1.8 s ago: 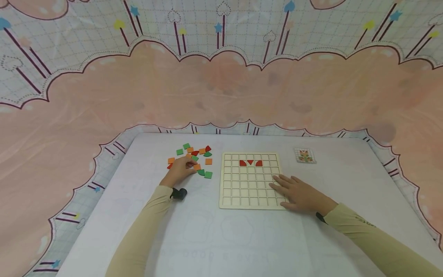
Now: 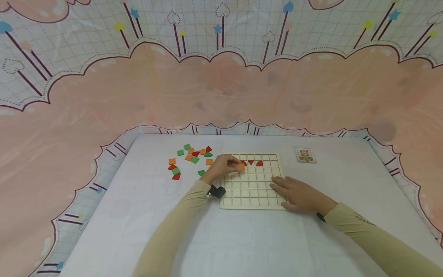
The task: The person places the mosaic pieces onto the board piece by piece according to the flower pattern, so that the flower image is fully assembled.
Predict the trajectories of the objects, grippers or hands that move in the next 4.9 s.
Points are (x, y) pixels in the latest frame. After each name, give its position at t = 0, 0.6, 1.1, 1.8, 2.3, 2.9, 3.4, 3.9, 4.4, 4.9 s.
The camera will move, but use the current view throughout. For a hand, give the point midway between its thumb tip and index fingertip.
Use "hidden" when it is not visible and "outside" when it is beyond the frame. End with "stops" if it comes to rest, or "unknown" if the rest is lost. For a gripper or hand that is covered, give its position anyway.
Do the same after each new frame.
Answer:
orange square tile: (209, 162) (209, 162) (209, 162) (209, 162) (209, 162) (210, 162) (209, 162) (213, 161) (230, 163) (248, 166)
left hand: (236, 168) (240, 170) (237, 170) (220, 160) (206, 160) (205, 162) (205, 162) (209, 161) (227, 163) (244, 167)

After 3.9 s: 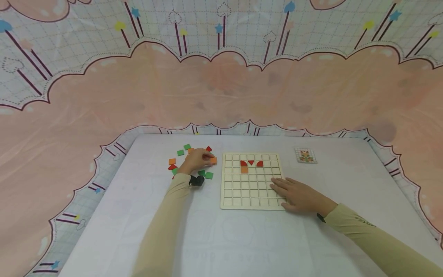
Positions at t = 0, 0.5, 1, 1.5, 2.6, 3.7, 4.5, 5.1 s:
orange square tile: (213, 161) (231, 163) (249, 166) (252, 169) stops
left hand: (209, 161) (227, 163) (244, 167) (248, 169) (236, 162) (186, 156) (185, 159) (184, 160)

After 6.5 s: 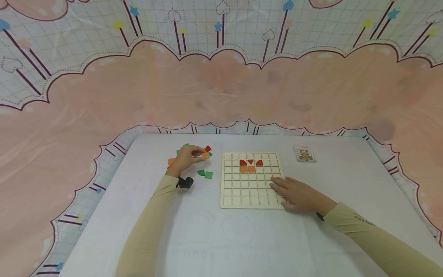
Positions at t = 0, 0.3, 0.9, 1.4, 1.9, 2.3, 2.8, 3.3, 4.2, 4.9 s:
orange square tile: (206, 155) (220, 156) (247, 158) (256, 165) (258, 167) stops
left hand: (201, 156) (216, 157) (243, 160) (253, 166) (253, 168) (253, 168) (253, 167) (232, 160) (173, 154) (167, 159)

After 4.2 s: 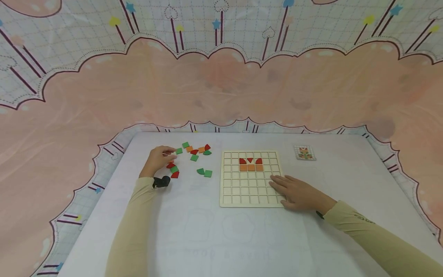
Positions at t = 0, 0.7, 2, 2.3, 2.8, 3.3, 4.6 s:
orange square tile: hidden (171, 159) (168, 160) (167, 159) (176, 157) (202, 157) (252, 174)
left hand: (172, 154) (166, 159) (162, 161) (162, 160) (171, 158) (198, 158) (248, 174)

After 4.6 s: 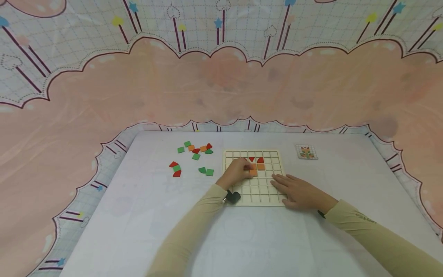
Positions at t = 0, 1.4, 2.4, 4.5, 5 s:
green quarter-circle tile: (202, 170) hidden (203, 170) (230, 167) (245, 172)
left hand: (249, 173) (224, 162) (201, 170) (226, 168) (241, 172)

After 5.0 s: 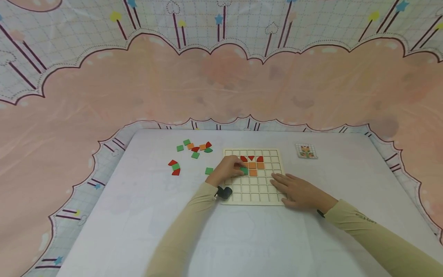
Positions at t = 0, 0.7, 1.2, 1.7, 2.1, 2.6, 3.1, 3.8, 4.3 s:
left hand: (241, 171) (240, 172) (228, 161) (201, 151) (204, 151) (205, 152) (204, 158) (206, 158) (208, 158)

